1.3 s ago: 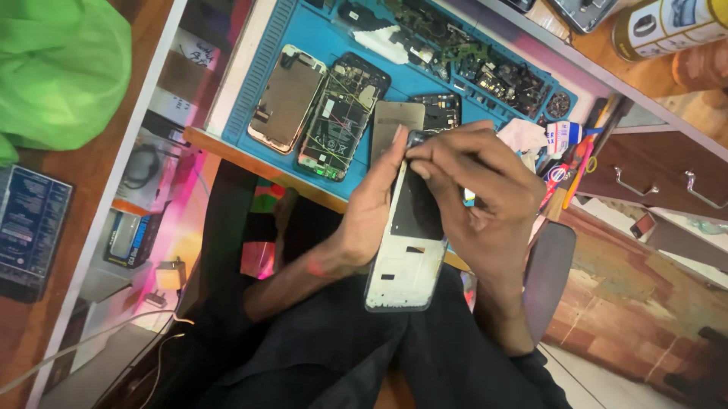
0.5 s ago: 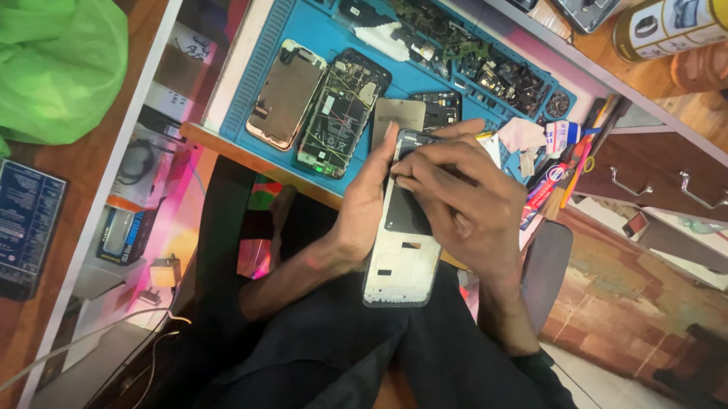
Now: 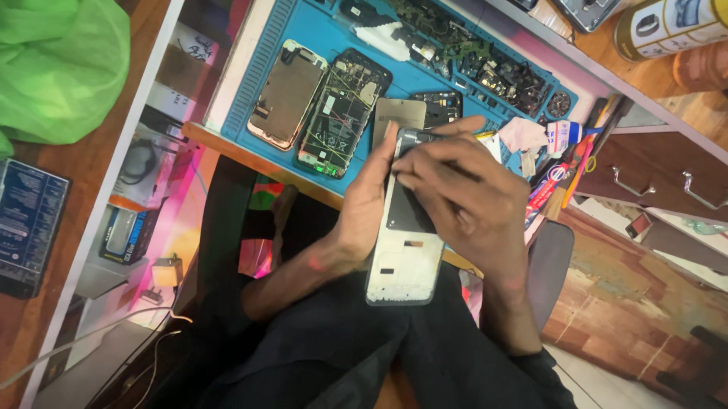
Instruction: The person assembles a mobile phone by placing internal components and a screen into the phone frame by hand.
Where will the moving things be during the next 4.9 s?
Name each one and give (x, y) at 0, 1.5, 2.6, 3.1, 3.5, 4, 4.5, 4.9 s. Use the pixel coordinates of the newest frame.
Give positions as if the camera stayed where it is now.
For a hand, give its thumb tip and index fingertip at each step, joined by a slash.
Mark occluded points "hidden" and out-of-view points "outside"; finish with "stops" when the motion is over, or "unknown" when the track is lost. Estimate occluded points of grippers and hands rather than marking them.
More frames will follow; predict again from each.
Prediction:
silver phone frame with black panel: (411, 218) (409, 219) (435, 218) (449, 219) (432, 210) (429, 213) stops
left hand: (386, 147)/(420, 131) (379, 120)/(468, 122) (413, 96)/(530, 133) (423, 100)/(534, 127) (406, 116)/(497, 137) (430, 180)/(430, 124) (421, 179)/(418, 124) (418, 183)/(418, 122)
right hand: (406, 176)/(409, 156) (400, 178)/(403, 155) outside/(727, 219) (654, 198)/(666, 185) (463, 140)/(486, 122) (455, 133)/(476, 118) (435, 137)/(446, 124) (444, 125)/(457, 109)

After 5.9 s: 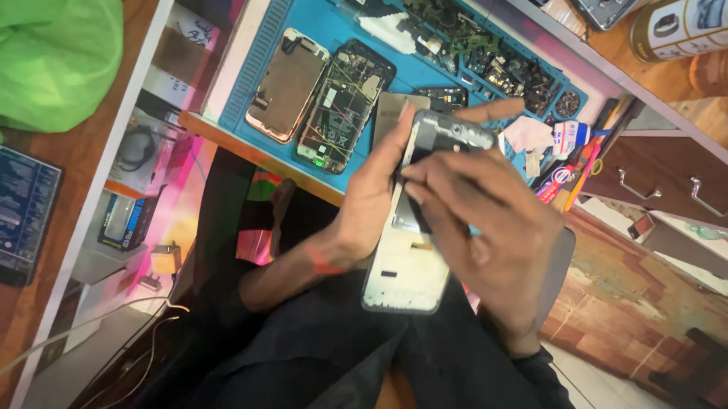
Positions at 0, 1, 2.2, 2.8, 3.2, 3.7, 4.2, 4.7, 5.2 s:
silver phone frame with black panel: (428, 214) (416, 218) (418, 221) (427, 216) (424, 218) (420, 198) (422, 194) (423, 193) (414, 182)
left hand: (426, 183)/(414, 114) (390, 108)/(480, 127) (399, 114)/(487, 132) (411, 114)/(487, 137) (408, 113)/(485, 139) (383, 89)/(480, 104) (387, 93)/(470, 111) (389, 84)/(470, 113) (376, 76)/(462, 96)
right hand: (417, 186)/(424, 161) (403, 191)/(404, 170) (407, 197)/(407, 176) (420, 186)/(422, 166) (414, 196)/(414, 175) (399, 185)/(404, 163) (407, 181)/(412, 162) (404, 185)/(408, 165) (392, 200)/(395, 182)

